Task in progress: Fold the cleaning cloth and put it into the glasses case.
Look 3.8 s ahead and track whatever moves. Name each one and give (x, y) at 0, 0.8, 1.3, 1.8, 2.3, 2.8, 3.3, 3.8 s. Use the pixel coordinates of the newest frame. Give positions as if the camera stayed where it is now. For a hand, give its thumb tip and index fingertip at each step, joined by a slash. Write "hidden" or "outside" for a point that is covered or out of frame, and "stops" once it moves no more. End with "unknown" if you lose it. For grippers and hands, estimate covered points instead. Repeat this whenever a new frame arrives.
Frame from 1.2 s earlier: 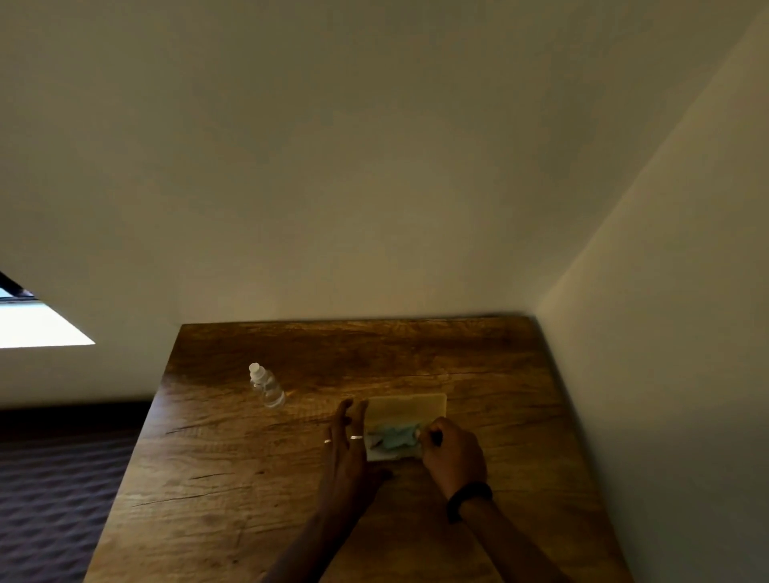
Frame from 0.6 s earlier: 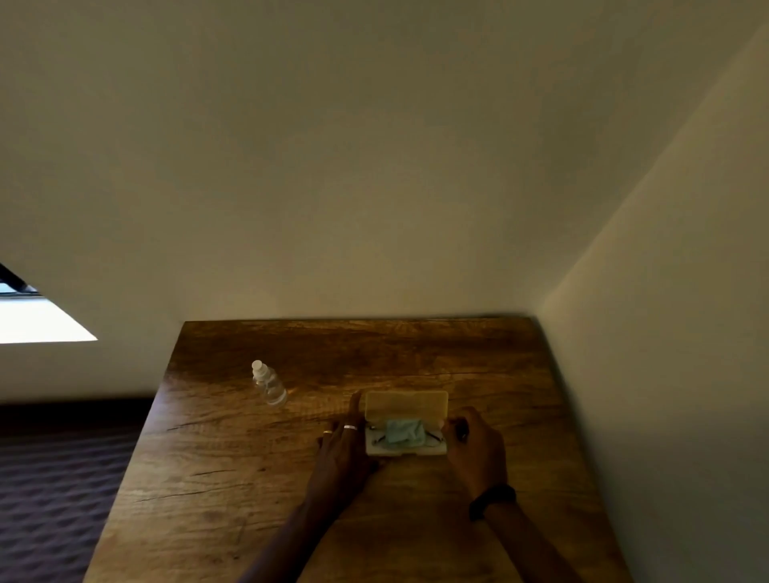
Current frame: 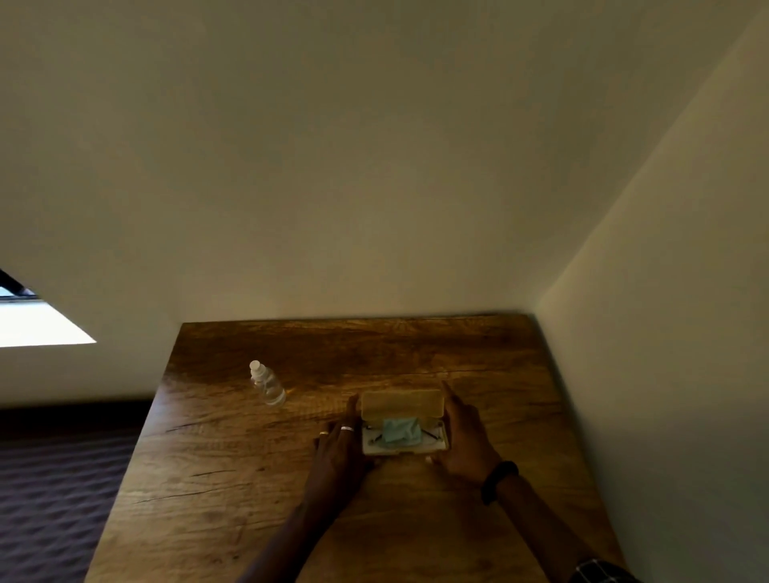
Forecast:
translucent glasses case: (404, 426) (399, 434) (399, 436) (398, 433) (419, 407) (415, 407) stops
small clear spray bottle: (267, 383) (267, 383) (267, 383) (267, 383) (267, 383) (326, 400) (335, 400) (341, 400)
left hand: (384, 463)/(352, 398) (374, 459)/(361, 422) (370, 461)/(365, 429) (365, 459)/(358, 425) (281, 414)/(254, 377) (325, 418)/(314, 386) (332, 419)/(324, 386) (337, 421)/(329, 386)
right hand: (422, 462)/(445, 379) (426, 450)/(428, 422) (429, 469)/(429, 438) (431, 453)/(432, 422) (450, 426)/(458, 395) (445, 426)/(454, 392) (436, 425)/(443, 393) (435, 425)/(441, 395)

